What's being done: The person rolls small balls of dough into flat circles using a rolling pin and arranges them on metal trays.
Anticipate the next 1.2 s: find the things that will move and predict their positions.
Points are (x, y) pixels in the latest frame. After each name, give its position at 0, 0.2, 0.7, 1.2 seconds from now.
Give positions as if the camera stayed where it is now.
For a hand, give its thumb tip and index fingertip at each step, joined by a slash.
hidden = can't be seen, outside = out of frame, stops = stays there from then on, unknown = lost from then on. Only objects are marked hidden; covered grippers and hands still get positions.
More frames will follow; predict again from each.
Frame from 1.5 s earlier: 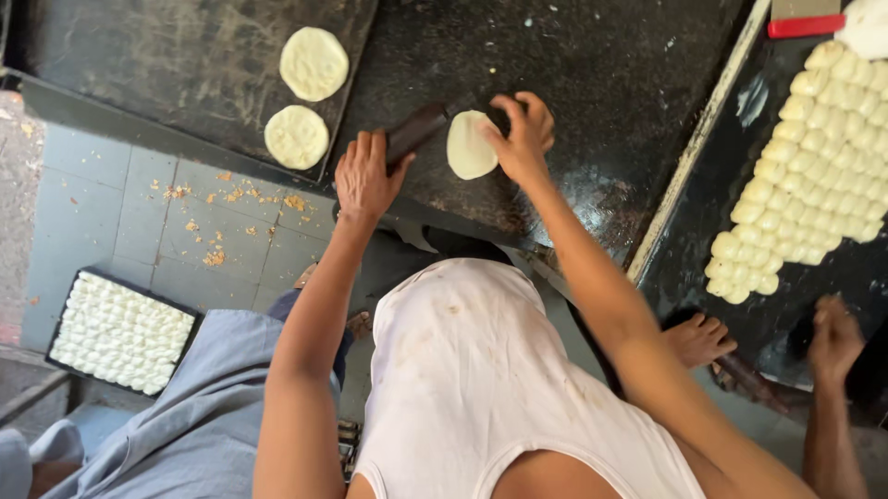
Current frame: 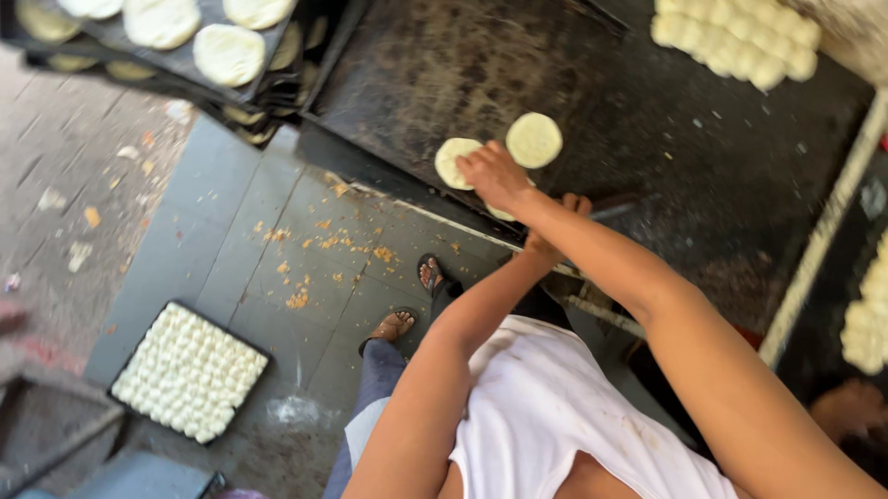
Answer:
flat round of dough: (459, 162) (465, 172) (451, 189) (451, 189)
dark wooden rolling pin: (599, 209) (608, 212) (601, 233) (615, 246)
left hand: (580, 228)/(580, 205) (589, 241)/(588, 209) (573, 256)/(572, 225) (592, 264)/(588, 236)
right hand: (473, 169)/(460, 162) (481, 178)/(470, 165) (569, 234)/(565, 222) (648, 367)/(662, 362)

